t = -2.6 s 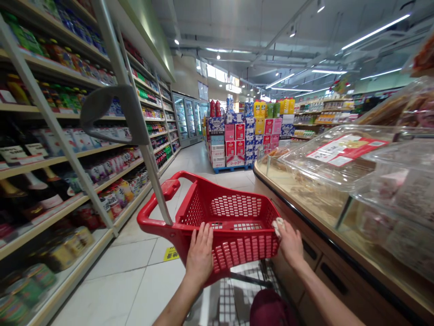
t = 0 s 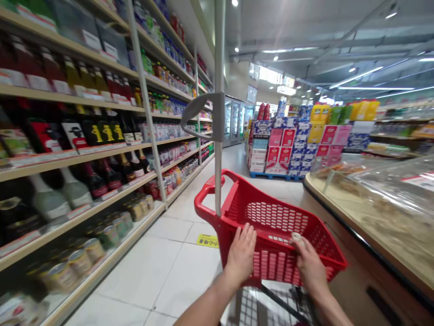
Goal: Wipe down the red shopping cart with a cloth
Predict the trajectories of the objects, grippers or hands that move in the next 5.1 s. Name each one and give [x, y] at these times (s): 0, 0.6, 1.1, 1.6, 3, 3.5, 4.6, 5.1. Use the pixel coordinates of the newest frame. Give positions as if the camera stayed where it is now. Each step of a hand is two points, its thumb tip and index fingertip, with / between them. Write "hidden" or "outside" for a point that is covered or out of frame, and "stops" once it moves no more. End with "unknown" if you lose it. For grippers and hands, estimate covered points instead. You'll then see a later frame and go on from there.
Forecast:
red shopping cart: [268, 235] [267, 233] [266, 233] [269, 235] [252, 222] [276, 242] [265, 231] [262, 229]
small white cloth: [296, 238] [263, 230] [215, 149] [215, 156] [215, 255] [226, 230] [274, 246] [287, 248]
left hand: [252, 254]/[255, 232] [241, 251]/[253, 233] [202, 227]/[211, 207] [202, 228]/[211, 208] [204, 238]/[210, 210] [201, 229]/[211, 208] [251, 250]/[258, 232] [268, 261]/[276, 242]
right hand: [296, 255]/[286, 240] [268, 246]/[261, 230] [222, 170]/[210, 161] [220, 183]/[208, 175] [230, 253]/[216, 248] [234, 251]/[224, 242] [281, 265]/[272, 253] [295, 271]/[284, 258]

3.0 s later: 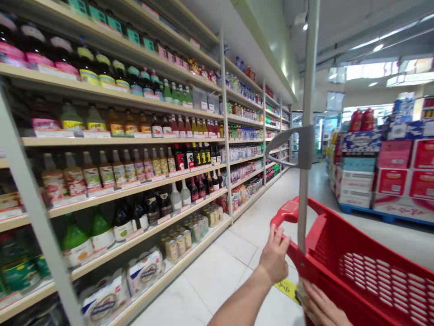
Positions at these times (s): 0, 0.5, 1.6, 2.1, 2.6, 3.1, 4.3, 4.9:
red shopping cart: [363, 276] outside [394, 306] [384, 298] [388, 301] [383, 296] [393, 295] [393, 291]
small white cloth: [302, 294] [315, 269] outside outside outside outside outside outside
left hand: [286, 266]/[291, 237] [281, 254]/[293, 235] [363, 321]/[377, 299] outside outside outside [352, 313]/[363, 285] [304, 249]/[305, 233]
right hand: [323, 303]/[303, 285] [331, 304]/[314, 283] outside outside outside outside outside outside

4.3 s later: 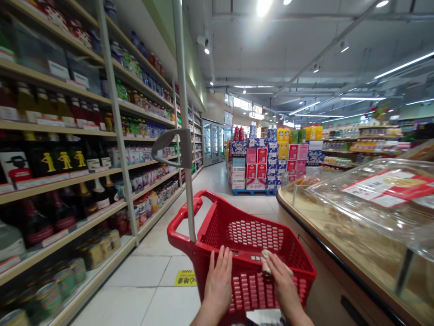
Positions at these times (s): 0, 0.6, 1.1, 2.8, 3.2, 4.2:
red shopping cart: [244, 249] [243, 247] [244, 249] [228, 251] [230, 248] [217, 241]
small white cloth: [266, 261] [263, 249] [213, 234] [251, 243] [256, 235] [232, 233]
left hand: [227, 279]/[232, 252] [193, 248]/[195, 232] [193, 254]/[199, 238] [233, 253]/[228, 232] [255, 257]/[250, 229] [223, 241]/[228, 227]
right hand: [279, 280]/[264, 258] [269, 263]/[258, 246] [221, 241]/[212, 227] [262, 258]/[253, 244] [258, 236]/[257, 223] [251, 236]/[249, 235]

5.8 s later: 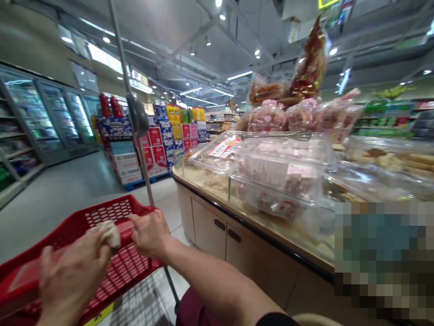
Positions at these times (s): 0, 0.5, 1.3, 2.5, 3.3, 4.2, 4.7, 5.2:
red shopping cart: [92, 254] [107, 275] [125, 273] [143, 256] [131, 267] [132, 265] [128, 269] [128, 271]
small white cloth: [118, 236] [141, 239] [155, 242] [111, 255] [72, 273] [124, 250] [142, 245] [143, 240]
right hand: [129, 232]/[128, 221] [148, 240]/[143, 228] [172, 232]/[166, 217] [176, 228]/[166, 217] [170, 234]/[160, 221] [171, 233]/[161, 222] [171, 234]/[162, 221] [157, 243]/[149, 226]

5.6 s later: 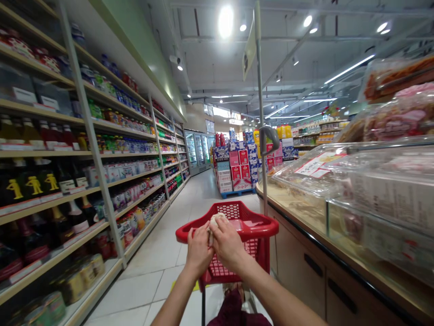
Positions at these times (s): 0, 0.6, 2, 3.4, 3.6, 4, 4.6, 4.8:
small white cloth: [216, 223] [239, 221] [239, 229] [263, 220] [245, 230] [242, 227] [268, 219] [244, 226]
left hand: [210, 240]/[214, 225] [220, 238]/[219, 226] [229, 243]/[226, 229] [229, 245]/[225, 229] [229, 243]/[226, 228] [231, 243]/[228, 227] stops
right hand: [215, 235]/[210, 222] [246, 233]/[239, 221] [247, 239]/[239, 231] [275, 219]/[264, 217] [257, 238]/[245, 230] [256, 240]/[245, 230] [267, 237]/[257, 222] [257, 241]/[247, 227]

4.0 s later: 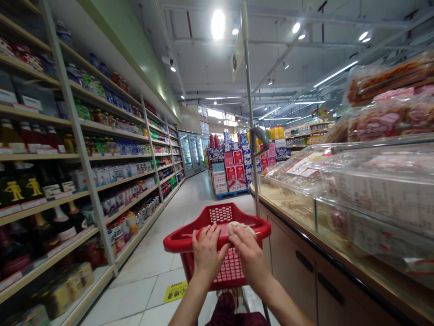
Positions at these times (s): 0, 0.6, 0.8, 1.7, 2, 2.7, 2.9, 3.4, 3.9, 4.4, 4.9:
small white cloth: [235, 227] [261, 218] [237, 226] [264, 216] [259, 219] [253, 220] [241, 223] [241, 223] [256, 216] [244, 222] [232, 225]
right hand: [249, 239]/[238, 230] [259, 236]/[250, 222] [250, 240]/[240, 227] [262, 234]/[252, 220] [259, 236]/[250, 221] [257, 235]/[247, 222] [251, 238]/[240, 225] [253, 236]/[243, 224] [255, 231]/[245, 218] [252, 232]/[242, 221] [248, 235]/[237, 225]

